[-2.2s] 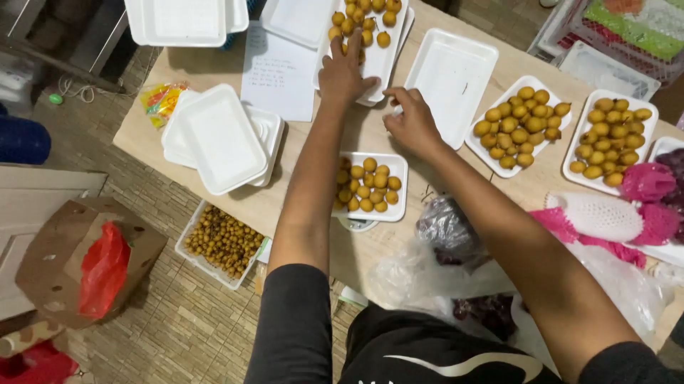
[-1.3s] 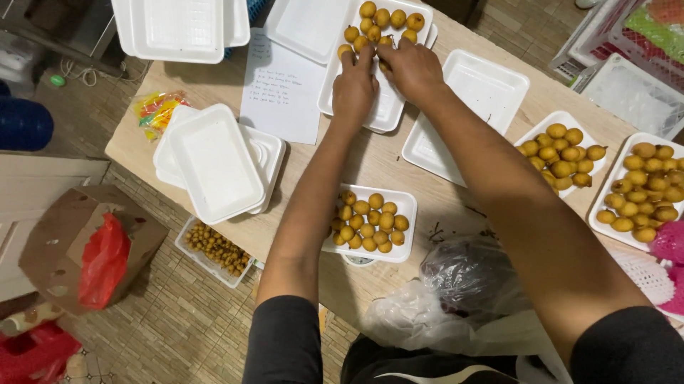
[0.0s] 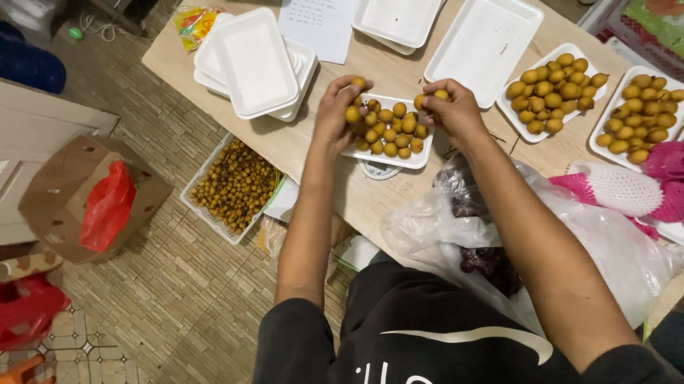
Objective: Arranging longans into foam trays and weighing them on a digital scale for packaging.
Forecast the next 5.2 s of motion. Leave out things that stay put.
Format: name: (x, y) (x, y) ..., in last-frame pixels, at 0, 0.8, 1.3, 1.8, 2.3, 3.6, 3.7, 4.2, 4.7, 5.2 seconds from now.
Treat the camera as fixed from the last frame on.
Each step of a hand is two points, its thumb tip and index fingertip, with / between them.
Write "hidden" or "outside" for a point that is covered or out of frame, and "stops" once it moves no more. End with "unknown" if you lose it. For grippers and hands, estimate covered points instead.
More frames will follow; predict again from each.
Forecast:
small yellow-brown longan: (352, 113) (363, 196) (364, 199) (340, 125) (334, 126) (350, 80) (353, 78) (362, 105) (365, 106) hidden
left hand: (358, 86)/(355, 77) (323, 117)/(322, 113) (365, 205)/(363, 190) (346, 132)/(338, 117) (347, 129)/(339, 116) (359, 87)/(358, 72) (359, 85)/(356, 72) (361, 114)/(362, 98) (362, 111)/(360, 103) (375, 87)/(374, 80)
right hand: (423, 99)/(426, 89) (436, 120)/(433, 110) (430, 113)/(440, 100) (410, 116)/(416, 99) (410, 107)/(405, 97) (450, 109)/(450, 95) (447, 112)/(448, 99) (427, 141)/(428, 122) (407, 118)/(413, 106) (426, 115)/(419, 103)

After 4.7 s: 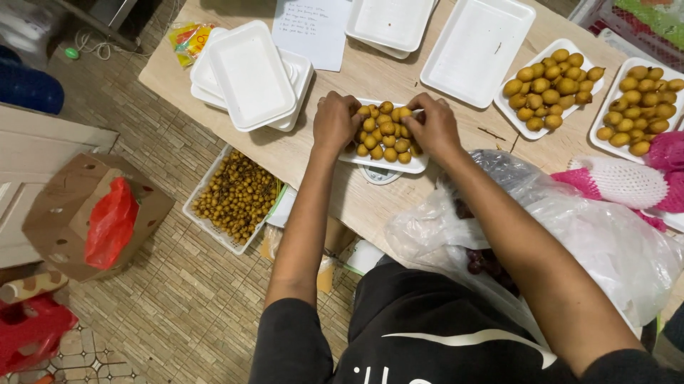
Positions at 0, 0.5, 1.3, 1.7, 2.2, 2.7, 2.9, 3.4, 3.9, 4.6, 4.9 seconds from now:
handful of longans: hidden hidden outside outside outside (421, 152) (415, 184) (428, 153) (400, 121) hidden hidden
left hand: (359, 117)/(357, 108) (372, 92)/(370, 85) outside outside outside (434, 139)/(435, 123) (409, 167)/(402, 149) (352, 146)/(343, 130) (352, 144)/(338, 125) (381, 104)/(376, 99) (395, 120)/(396, 121)
right hand: (405, 122)/(410, 109) (424, 118)/(417, 106) (452, 97)/(442, 81) (454, 91)/(445, 79) (449, 85)/(441, 76) (429, 121)/(405, 128) (429, 163)/(408, 171) (416, 157)/(431, 143) (396, 127)/(399, 108) (430, 115)/(424, 99) (422, 94)/(421, 77)

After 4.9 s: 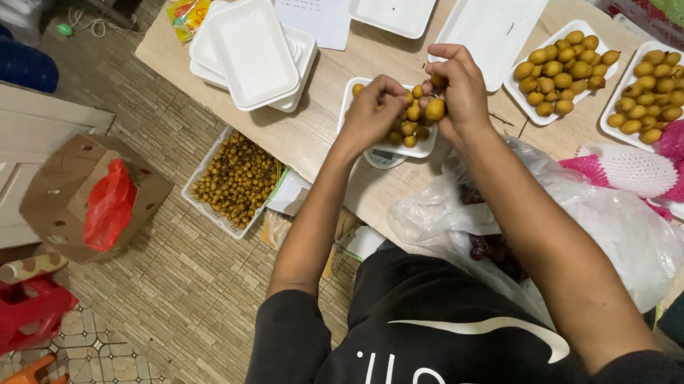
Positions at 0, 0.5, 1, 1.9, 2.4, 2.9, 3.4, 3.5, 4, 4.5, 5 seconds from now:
large yellow-brown longan: (434, 109) (427, 70) (392, 112) hidden hidden hidden hidden hidden (430, 87) (435, 93) (433, 102)
left hand: (402, 99)/(404, 100) (409, 110)/(410, 91) (368, 110)/(360, 94) (375, 118)/(366, 99) (340, 106)/(337, 94) (341, 103)/(343, 89) (373, 126)/(361, 105) (371, 123)/(360, 103) (368, 113)/(356, 98) (367, 117)/(356, 103) (354, 119)/(349, 98)
right hand: (432, 71)/(431, 52) (423, 76)/(418, 50) (394, 126)/(392, 101) (390, 147)/(389, 124) (398, 141)/(397, 107) (412, 129)/(409, 104) (389, 148)/(387, 128) (389, 146)/(387, 126) (430, 95)/(438, 78) (436, 96)/(437, 76) (426, 106)/(429, 89)

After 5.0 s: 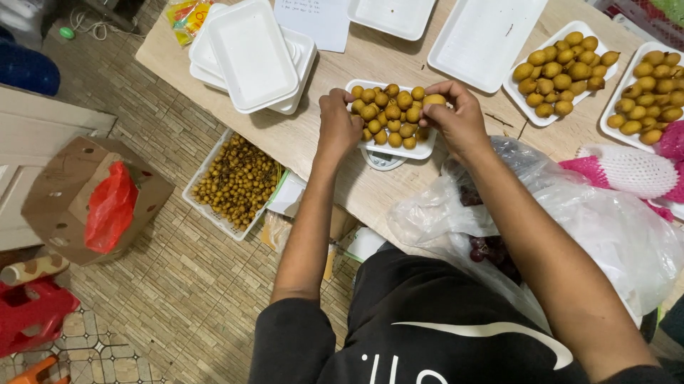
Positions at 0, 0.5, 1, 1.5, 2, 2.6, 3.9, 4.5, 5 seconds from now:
white foam tray of longans: (390, 118) (390, 118) (390, 118) (390, 118) (390, 118) (390, 118) (320, 143) (325, 121) (338, 105)
large yellow-brown longan: (434, 102) (436, 105) (438, 109) (448, 108) hidden hidden hidden hidden hidden
left hand: (355, 120)/(350, 99) (385, 129)/(384, 110) (385, 142)/(388, 128) (381, 137)/(380, 117) (371, 127)/(368, 116) (330, 117)/(325, 109) (293, 177)/(279, 162) (305, 164)/(290, 152) (319, 144)/(303, 134)
right hand: (427, 106)/(429, 89) (432, 111)/(431, 95) (434, 115)/(429, 100) (435, 112)/(431, 97) (443, 106)/(439, 103) (439, 136)/(434, 125) (402, 146)/(377, 117) (380, 165)/(372, 117) (418, 130)/(427, 88)

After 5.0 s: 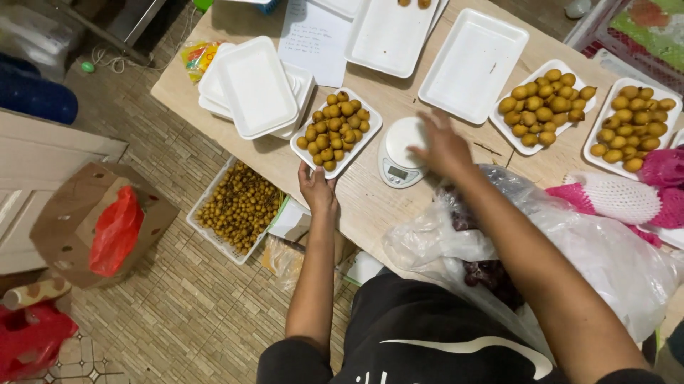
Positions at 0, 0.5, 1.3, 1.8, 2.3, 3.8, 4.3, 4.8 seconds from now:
white foam tray of longans: (543, 107) (543, 107) (543, 107) (542, 110) (536, 104) (419, 133) stops
clear plastic bag of grapes: (479, 237) (479, 237) (479, 237) (479, 237) (479, 237) (499, 235) (503, 240) (504, 248)
left hand: (318, 168)/(303, 158) (312, 174)/(311, 166) (491, 134)/(486, 131) (517, 136)/(499, 132) (486, 112)/(475, 106) (384, 111)/(377, 111) (374, 123)/(374, 107) (375, 135)/(382, 105)
right hand: (409, 155)/(417, 117) (585, 124)/(575, 116) (602, 95)/(595, 81) (592, 99)/(586, 81) (600, 105)/(584, 96) (425, 200)/(425, 198) (447, 206)/(449, 210) (460, 192)/(458, 182)

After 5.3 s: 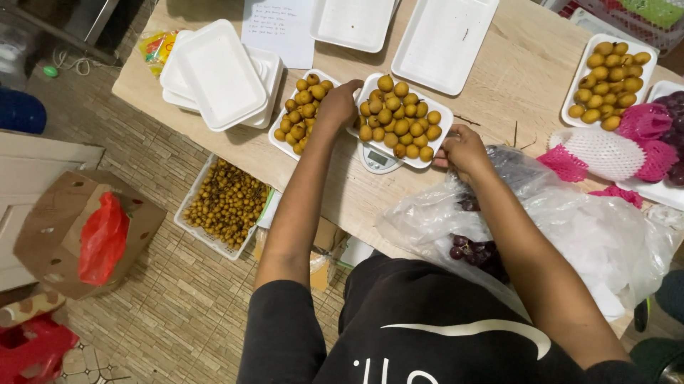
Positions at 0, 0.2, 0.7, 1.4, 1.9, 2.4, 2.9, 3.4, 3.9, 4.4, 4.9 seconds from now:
white foam tray of longans: (400, 119) (401, 121) (398, 127) (397, 127) (397, 127) (397, 127) (399, 127) (413, 117) (510, 67) (513, 67) (516, 59)
white foam tray of longans: (609, 84) (609, 84) (609, 84) (609, 84) (609, 84) (609, 84) (609, 84) (609, 84) (609, 84) (609, 84) (598, 92)
left hand: (354, 113)/(363, 85) (353, 109)/(363, 87) (348, 114)/(356, 95) (333, 118)/(331, 105) (351, 139)/(350, 139) (347, 139)/(345, 136) (360, 112)/(353, 103) (382, 91)/(373, 80) (520, 4)/(510, 3) (540, 7)/(532, 13) (590, 89)/(576, 68)
right hand: (445, 145)/(444, 129) (448, 146)/(445, 130) (449, 151)/(446, 134) (450, 161)/(445, 148) (452, 164)/(449, 154) (444, 165)/(445, 154) (441, 147)/(454, 129) (453, 138)/(455, 126) (515, 118)/(523, 112) (516, 109)/(519, 111) (625, 101)/(629, 97)

